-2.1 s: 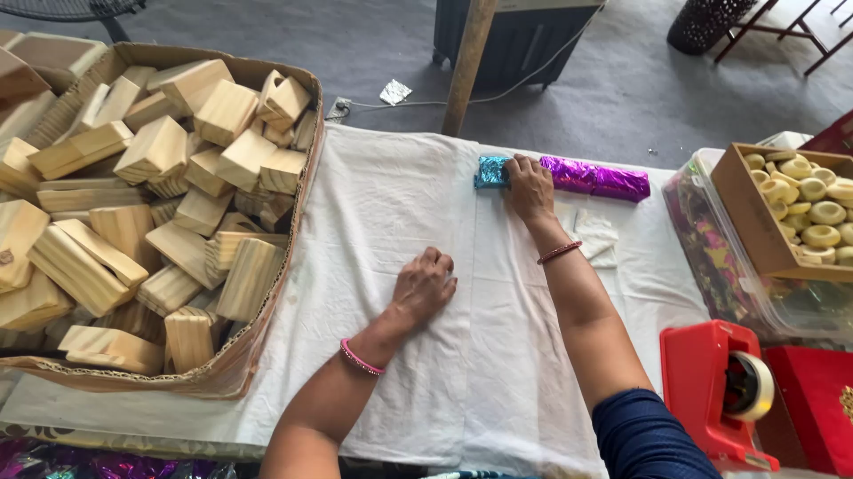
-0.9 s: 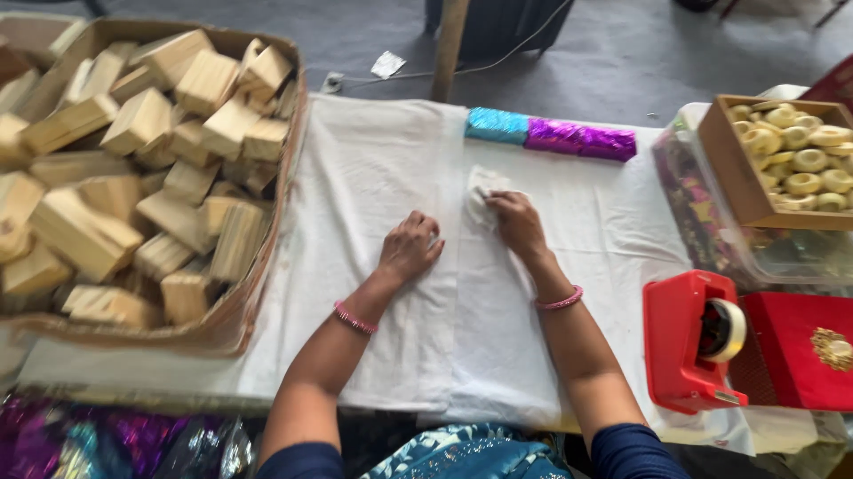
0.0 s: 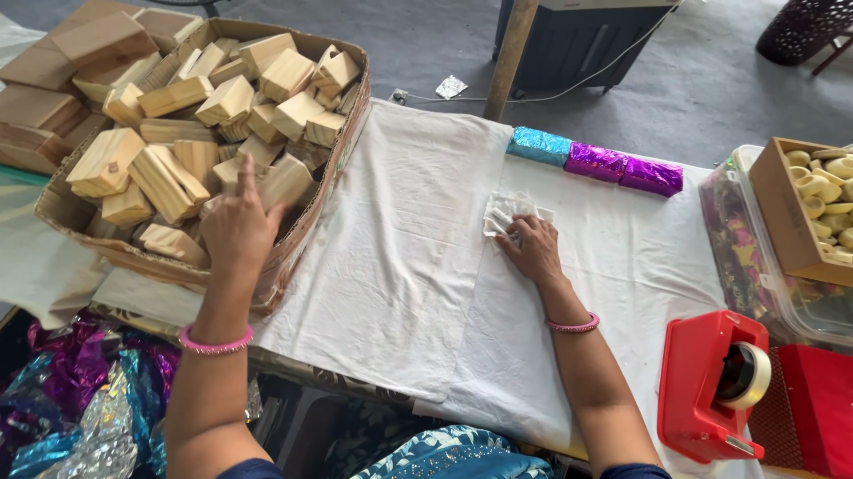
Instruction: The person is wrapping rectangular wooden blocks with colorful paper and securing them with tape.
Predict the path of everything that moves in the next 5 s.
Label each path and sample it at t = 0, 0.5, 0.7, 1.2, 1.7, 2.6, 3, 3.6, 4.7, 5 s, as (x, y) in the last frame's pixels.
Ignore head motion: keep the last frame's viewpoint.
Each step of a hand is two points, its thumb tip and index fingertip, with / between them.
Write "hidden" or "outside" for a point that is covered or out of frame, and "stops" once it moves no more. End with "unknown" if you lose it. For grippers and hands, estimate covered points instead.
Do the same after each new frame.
wooden block box with swivel lid: (283, 186) (497, 195) (510, 201) (501, 207) (501, 211) (512, 210) (499, 189) (515, 213) (500, 214) (501, 213)
small white wiping cloth: (509, 214) (529, 196) (531, 196) (531, 206) (523, 200) (569, 194) (505, 206) (517, 209) (485, 227) (485, 227)
left hand: (289, 211)/(246, 159) (474, 193)/(483, 183) (493, 193)/(518, 205) (490, 198)/(499, 197) (492, 199)/(507, 192) (498, 198)/(519, 206) (478, 193)/(497, 192) (497, 205)/(505, 197) (459, 421)/(535, 457) (484, 430)/(538, 463)
right hand: (498, 238)/(508, 230) (528, 218)/(529, 215) (506, 226)/(516, 214) (518, 228)/(527, 226) (499, 239)/(518, 216) (559, 224)/(560, 212) (507, 240)/(495, 218) (518, 231)/(512, 216) (471, 254)/(483, 253) (470, 256)/(481, 246)

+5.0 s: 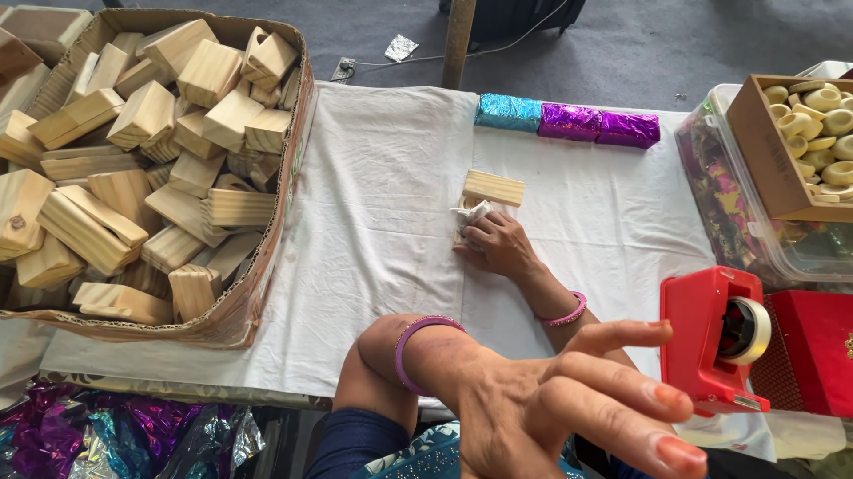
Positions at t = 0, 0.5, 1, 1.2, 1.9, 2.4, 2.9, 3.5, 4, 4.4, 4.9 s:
wooden block box with swivel lid: (485, 200) (484, 199) (500, 177) (489, 172) (499, 192) (483, 184) (492, 195) (499, 202) (497, 199) stops
small white wiping cloth: (469, 216) (468, 215) (491, 196) (491, 195) (503, 193) (488, 209) (530, 179) (542, 172) (548, 167) (504, 199) (495, 213)
left hand: outside outside (485, 140)/(475, 123) (467, 160)/(489, 161) (478, 185)/(498, 178) (465, 176)/(484, 168) (480, 183)/(490, 165) (493, 190)/(505, 171) (487, 186)/(499, 167) stops
right hand: (456, 247)/(465, 235) (455, 249)/(466, 238) (475, 224)/(483, 212) (482, 224)/(481, 209) (504, 215)/(495, 201) (492, 231)/(482, 219) (527, 206)/(521, 188) (525, 204)/(523, 179) (527, 201)/(531, 172) (505, 220)/(497, 204) (507, 220)/(492, 200)

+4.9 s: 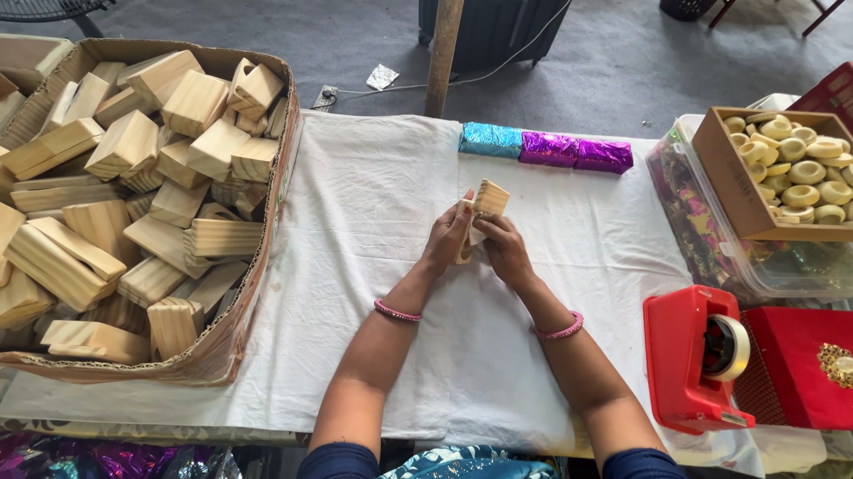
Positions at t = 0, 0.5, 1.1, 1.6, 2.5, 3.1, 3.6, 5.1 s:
wooden block box with swivel lid: (478, 213) (467, 203) (459, 205) (479, 205) (466, 208) (459, 200) (469, 206) (480, 210)
small white wiping cloth: (477, 233) (477, 230) (488, 223) (475, 220) (474, 229) (473, 234) (482, 212) (484, 230)
left hand: (468, 207)/(475, 190) (456, 200)/(459, 183) (443, 198)/(445, 178) (456, 202)/(466, 183) (453, 201)/(455, 179) (444, 197)/(448, 179) (443, 197)/(456, 181) (476, 214)/(472, 190)
right hand: (489, 239)/(474, 220) (489, 241)/(481, 226) (492, 230)/(487, 236) (477, 242)/(461, 227) (472, 246)/(463, 235) (479, 244)/(476, 226) (491, 234)/(480, 213) (486, 235)/(480, 215)

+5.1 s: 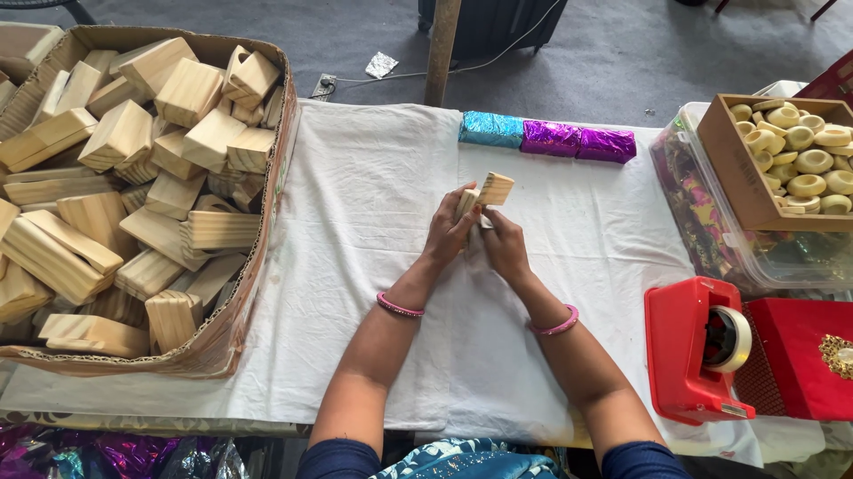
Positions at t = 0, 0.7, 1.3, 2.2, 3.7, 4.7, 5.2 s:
wooden block box with swivel lid: (480, 202) (469, 195) (479, 204) (468, 199) (451, 189) (479, 199) (464, 197)
small white wiping cloth: (484, 222) (460, 236) (476, 226) (480, 227) (458, 225) (480, 233) (467, 236)
left hand: (476, 206)/(472, 182) (445, 191)/(465, 176) (465, 196)/(475, 183) (443, 189)/(458, 177) (423, 186)/(445, 177) (458, 199)/(470, 185) (447, 193)/(459, 177)
right hand: (486, 228)/(480, 207) (468, 247)/(453, 233) (485, 233)/(477, 210) (491, 229)/(480, 221) (470, 246)/(454, 229) (478, 241)/(477, 223) (465, 244)/(462, 236)

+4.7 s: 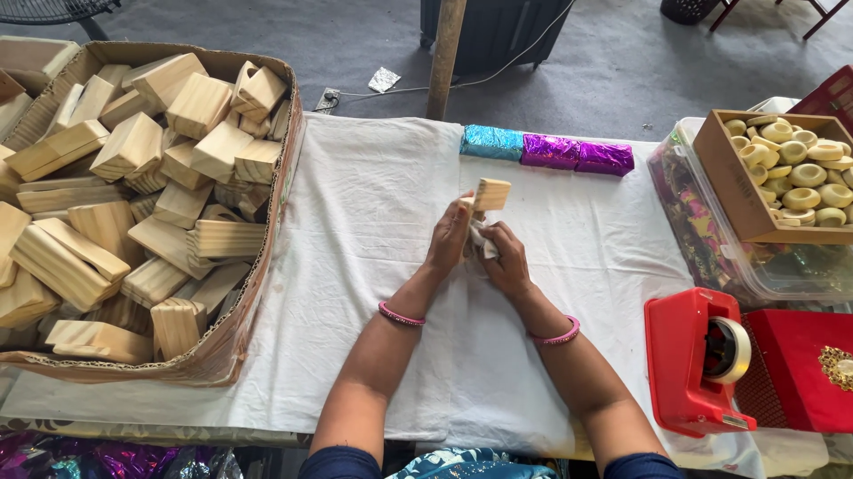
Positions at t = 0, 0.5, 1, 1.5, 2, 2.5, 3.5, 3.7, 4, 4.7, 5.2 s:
wooden block box with swivel lid: (481, 208) (467, 206) (481, 214) (462, 206) (476, 214) (460, 205) (463, 212) (435, 203) (450, 202) (468, 223) (468, 223)
small white wiping cloth: (482, 241) (469, 244) (481, 239) (459, 237) (473, 236) (457, 244) (481, 223) (467, 241) (456, 245) (466, 252) (478, 233)
left hand: (461, 208)/(473, 194) (451, 201)/(462, 186) (468, 209)/(476, 194) (442, 200)/(453, 184) (460, 205)/(472, 189) (440, 196)/(456, 184) (431, 196)/(458, 192) (409, 193)/(438, 185) (430, 196)/(441, 185) (456, 195)/(437, 187) (525, 332)/(514, 316)
right hand: (480, 248)/(480, 231) (468, 252)/(465, 244) (482, 243)/(480, 223) (467, 267)/(452, 256) (481, 249)/(474, 225) (470, 257)/(462, 243) (481, 237)/(478, 219) (472, 251)/(469, 239) (464, 261)/(457, 243) (469, 260)/(465, 255) (485, 240)/(482, 232)

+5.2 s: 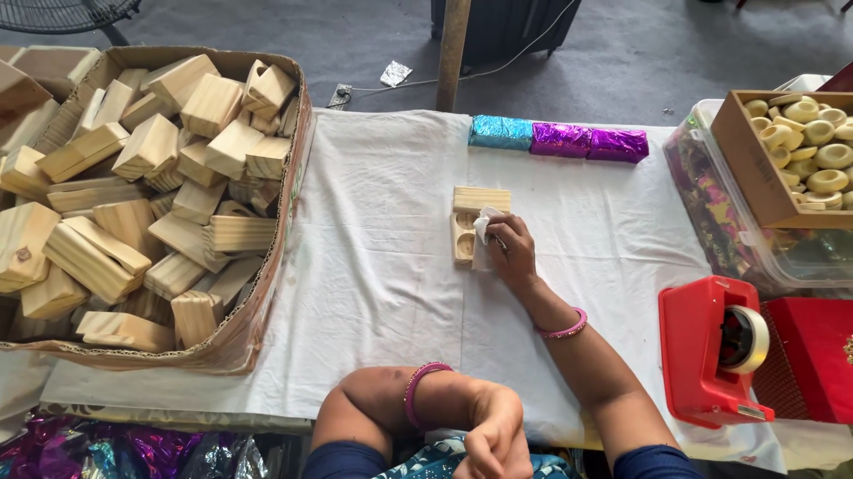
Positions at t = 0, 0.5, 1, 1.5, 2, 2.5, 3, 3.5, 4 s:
wooden block box with swivel lid: (472, 222) (474, 214) (477, 211) (473, 200) (493, 214) (480, 200) (496, 214) (485, 205) (500, 233)
small white wiping cloth: (485, 230) (465, 235) (471, 236) (475, 230) (497, 239) (479, 243) (501, 231) (488, 223) (534, 201)
left hand: (529, 330)/(517, 314) (579, 391)/(575, 373) (525, 341)/(528, 324) (455, 200)/(477, 196) (479, 209)/(493, 212) (460, 202)/(480, 201) (484, 214)/(493, 218) (467, 205)/(483, 207) (495, 224)/(500, 222)
right hand: (492, 237)/(489, 230) (452, 266)/(458, 236) (460, 247)/(472, 232) (480, 250)/(474, 232) (499, 233)/(495, 217) (482, 243)/(477, 233) (497, 236)/(501, 220) (488, 245)/(483, 237) (522, 219)/(530, 193)

